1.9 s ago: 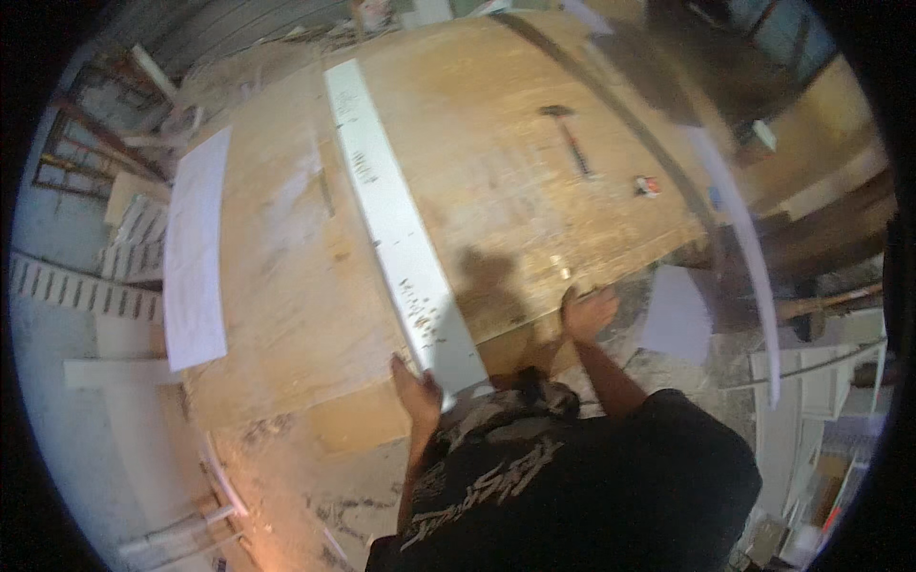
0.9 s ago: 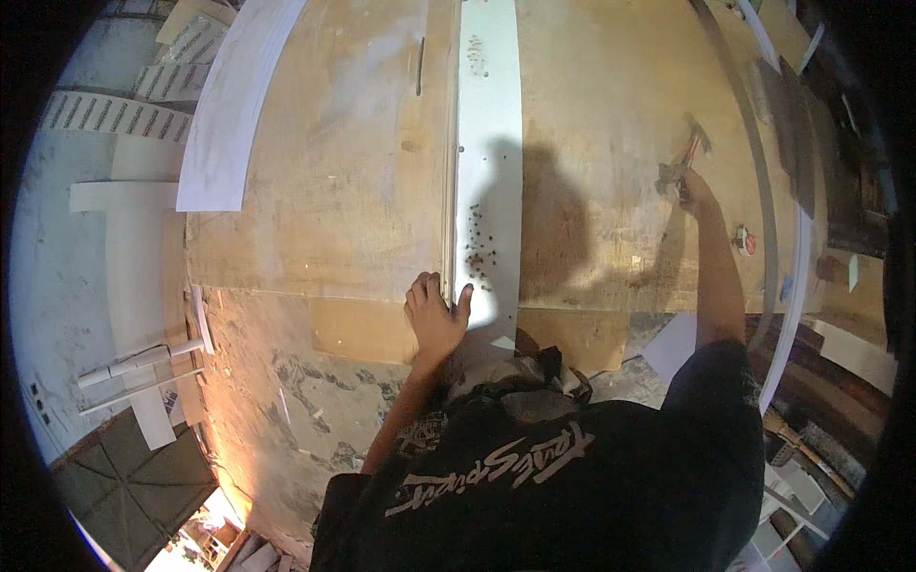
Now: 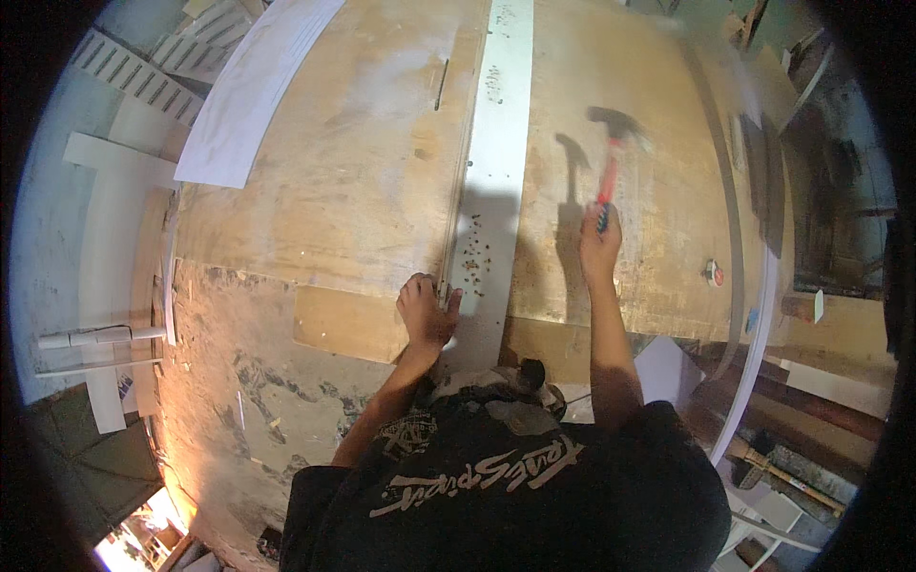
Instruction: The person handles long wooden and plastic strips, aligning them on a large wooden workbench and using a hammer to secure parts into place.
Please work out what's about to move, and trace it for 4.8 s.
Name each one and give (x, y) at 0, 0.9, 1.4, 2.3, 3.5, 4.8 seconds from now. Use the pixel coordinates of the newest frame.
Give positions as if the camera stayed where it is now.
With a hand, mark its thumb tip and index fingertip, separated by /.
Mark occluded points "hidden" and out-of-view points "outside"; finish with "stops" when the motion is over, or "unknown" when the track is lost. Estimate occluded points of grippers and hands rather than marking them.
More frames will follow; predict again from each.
claw hammer with red and black handle: (610, 169) (513, 126) (574, 90) (551, 159) (498, 340) (531, 155)
left hand: (457, 294)/(434, 282) (460, 294)/(430, 278) (462, 290)/(433, 273) (460, 285)/(434, 276) (424, 321)/(416, 297) (465, 298)/(443, 263)
right hand: (593, 205)/(589, 215) (524, 139)/(537, 150) (574, 103)/(571, 110) (547, 154)/(540, 172) (513, 316)/(522, 318) (533, 160)/(538, 171)

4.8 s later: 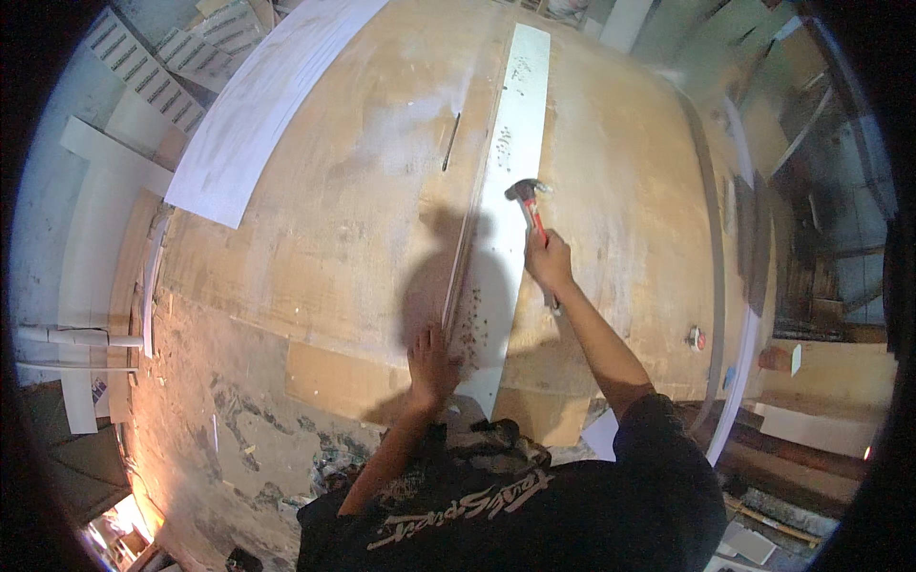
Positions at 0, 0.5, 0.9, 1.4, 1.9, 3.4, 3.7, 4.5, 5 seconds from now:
claw hammer with red and black handle: (538, 232) (542, 112) (553, 90) (574, 64) (555, 87) (582, 344) stops
left hand: (457, 361)/(437, 326) (461, 363)/(441, 330) (462, 367)/(440, 336) (461, 362)/(440, 330) (460, 362)/(439, 329) (382, 502)/(382, 501) (418, 520)/(421, 522) (224, 405)/(226, 403) (179, 227)/(164, 217)
right hand: (536, 229)/(538, 239) (539, 108)/(544, 116) (546, 79)/(555, 87) (563, 52)/(573, 61) (548, 87)/(556, 96) (433, 403)/(431, 391) (348, 404)/(342, 393) (244, 248)/(275, 226) (281, 218)/(287, 220)

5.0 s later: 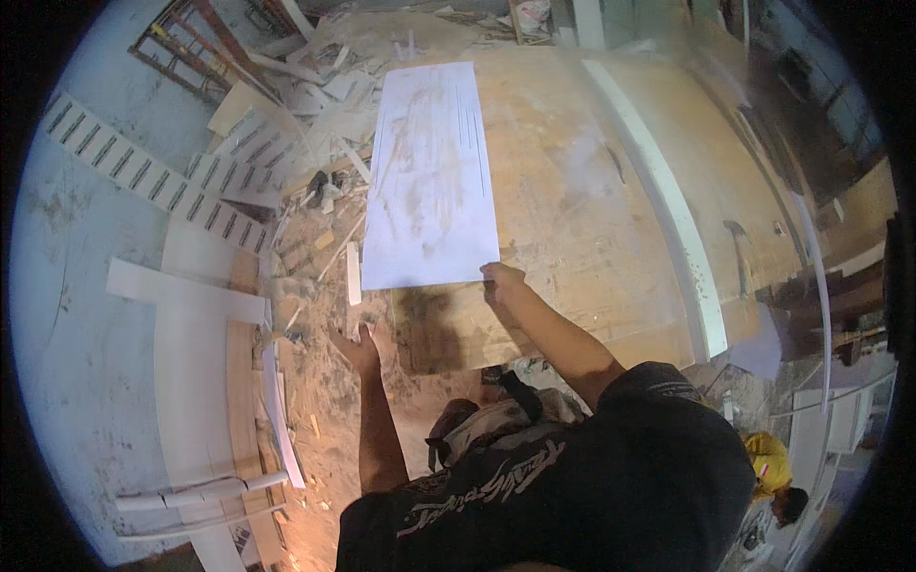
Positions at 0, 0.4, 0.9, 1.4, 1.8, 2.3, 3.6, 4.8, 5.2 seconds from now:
left hand: (362, 322)/(329, 321) (364, 291)/(360, 290) (507, 314)/(509, 307) (566, 313)/(570, 307) (550, 320)/(552, 314) (489, 307)/(481, 293) (572, 339)/(579, 304) (574, 334)/(578, 297) unknown
right hand: (482, 269)/(486, 270) (517, 274)/(511, 277) (666, 329)/(657, 329) (693, 314)/(689, 312) (669, 332)/(667, 326) (610, 423)/(608, 426) (561, 335)/(564, 333) stops

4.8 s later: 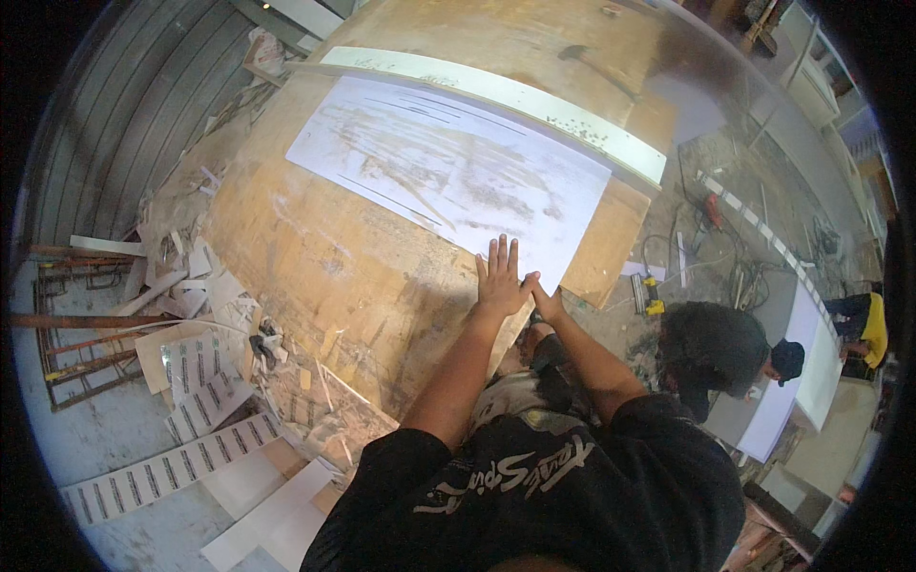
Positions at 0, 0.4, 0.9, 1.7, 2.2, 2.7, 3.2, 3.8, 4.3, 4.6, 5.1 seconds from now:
right hand: (528, 277)/(526, 274) (530, 277)/(528, 274) (528, 278)/(527, 272) (527, 290)/(536, 281) (587, 453)/(588, 456) (648, 399)/(645, 402) (670, 377)/(665, 380) (702, 243)/(699, 249) (679, 119)/(680, 126) (674, 60)/(675, 70) (671, 45)/(666, 48)

